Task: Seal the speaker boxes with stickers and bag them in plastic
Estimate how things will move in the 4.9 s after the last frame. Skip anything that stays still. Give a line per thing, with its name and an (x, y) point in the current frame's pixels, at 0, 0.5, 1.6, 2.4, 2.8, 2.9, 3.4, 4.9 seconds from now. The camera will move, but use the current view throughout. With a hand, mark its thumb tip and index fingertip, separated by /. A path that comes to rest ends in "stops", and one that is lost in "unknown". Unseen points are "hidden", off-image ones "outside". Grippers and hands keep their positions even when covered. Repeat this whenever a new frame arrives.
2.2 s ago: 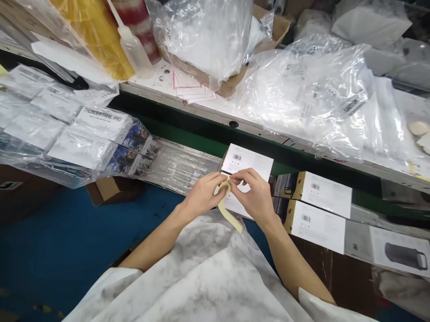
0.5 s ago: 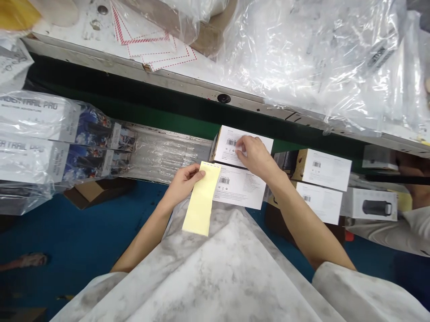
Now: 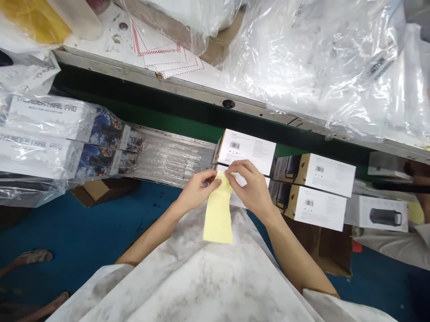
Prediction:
yellow sticker backing sheet: (218, 210) (228, 208) (194, 225) (215, 242) (289, 256) (304, 259) (341, 273) (322, 231)
left hand: (222, 179)/(222, 184) (220, 188)/(217, 196) (196, 191)/(191, 203) (224, 201)/(220, 212) (276, 215)/(274, 214) (289, 217)/(285, 217) (339, 230)/(327, 233) (323, 221)/(314, 227)
right hand: (230, 175)/(226, 176) (227, 182)/(225, 183) (237, 191)/(236, 192) (248, 201)/(245, 199) (286, 216)/(283, 216) (302, 221)/(299, 221) (342, 234)/(331, 232) (350, 209)/(344, 206)

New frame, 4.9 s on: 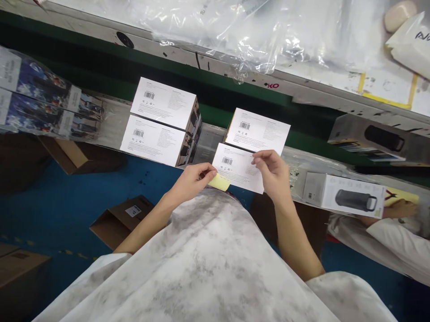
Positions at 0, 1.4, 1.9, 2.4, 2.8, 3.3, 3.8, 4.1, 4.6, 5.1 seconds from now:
yellow sticker backing sheet: (219, 182) (229, 186) (233, 176) (233, 177) (233, 178) (222, 193) (221, 195) (220, 175) (422, 119) outside
left hand: (218, 171)/(216, 180) (236, 165)/(234, 173) (232, 164)/(232, 172) (231, 164)/(231, 172) (231, 165)/(231, 174) (225, 194)/(224, 197) (221, 186)/(222, 191) (234, 143)/(232, 153) (289, 121)/(278, 120) (418, 58)/outside
right hand: (252, 160)/(249, 159) (240, 172)/(238, 173) (255, 133)/(251, 137) (251, 130)/(248, 133) (252, 131)/(249, 127) (255, 128)/(255, 116) (284, 124)/(277, 120) (221, 188)/(221, 164) (375, 116)/(371, 115) (412, 108)/(403, 93)

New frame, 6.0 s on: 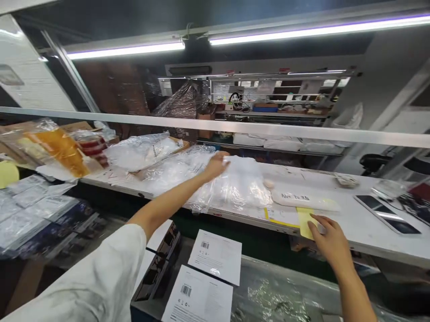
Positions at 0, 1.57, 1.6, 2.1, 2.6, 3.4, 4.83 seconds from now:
yellow sticker backing sheet: (307, 223) (294, 223) stops
clear plastic bag: (208, 174) outside outside (7, 288) outside outside outside
left hand: (229, 163)/(227, 158) outside outside (16, 235)/(26, 196) (62, 258)/(60, 268) outside/(33, 309) (88, 260)/(80, 267)
right hand: (310, 221)/(310, 215) (15, 240)/(85, 196) (40, 245)/(102, 195) (82, 241)/(90, 240) (89, 245)/(117, 223) (105, 286)/(113, 308) outside

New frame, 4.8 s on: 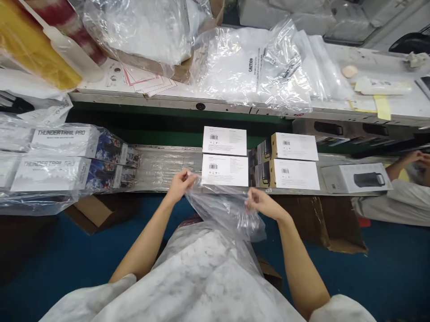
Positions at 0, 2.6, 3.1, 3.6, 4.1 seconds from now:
white speaker box: (225, 171) (215, 188) (131, 153) (113, 146) (113, 146)
clear plastic bag: (227, 210) (220, 188) (138, 152) (115, 145) (115, 145)
right hand: (246, 202)/(252, 199) (209, 180)/(205, 177) unknown

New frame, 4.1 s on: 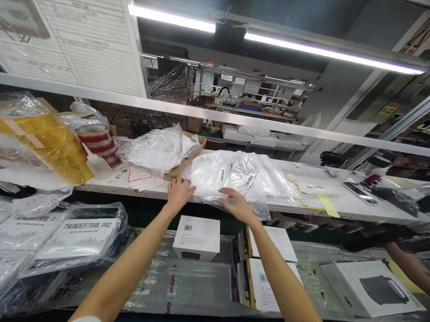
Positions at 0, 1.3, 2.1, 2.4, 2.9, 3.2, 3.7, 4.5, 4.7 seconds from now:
clear plastic bag: (214, 175) (241, 213) outside outside outside (179, 313) (206, 201) outside (189, 311)
left hand: (193, 185)/(189, 181) (216, 223)/(215, 223) (176, 308)/(182, 268) (193, 297)/(191, 280) (175, 251)/(161, 241) (174, 212)/(159, 211) (116, 180)/(120, 181) outside/(124, 289) (182, 277)/(187, 257)
right hand: (225, 196)/(223, 188) (284, 236)/(267, 225) (213, 268)/(232, 296) (209, 290)/(229, 305) (243, 253)/(246, 264) (245, 242)/(250, 246) (239, 279)/(242, 239) (199, 266)/(210, 288) (190, 263)/(188, 271)

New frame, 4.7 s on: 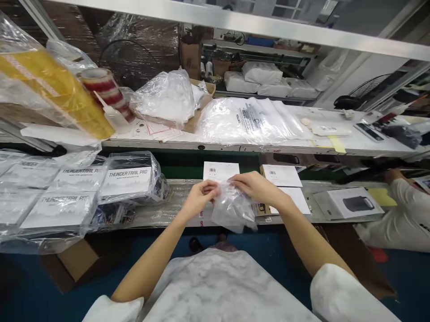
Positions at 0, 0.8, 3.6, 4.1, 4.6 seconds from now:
white speaker box: (221, 174) (221, 174) (207, 199) (150, 221) hidden
clear plastic bag: (233, 207) (236, 222) (209, 194) (154, 216) hidden
left hand: (226, 189)/(223, 182) (220, 206)/(212, 215) (188, 187)/(185, 182) (118, 233)/(129, 224) unknown
right hand: (229, 182)/(226, 189) (241, 188)/(250, 196) (213, 197)/(209, 177) (174, 230)/(168, 204) (134, 187)/(130, 158)

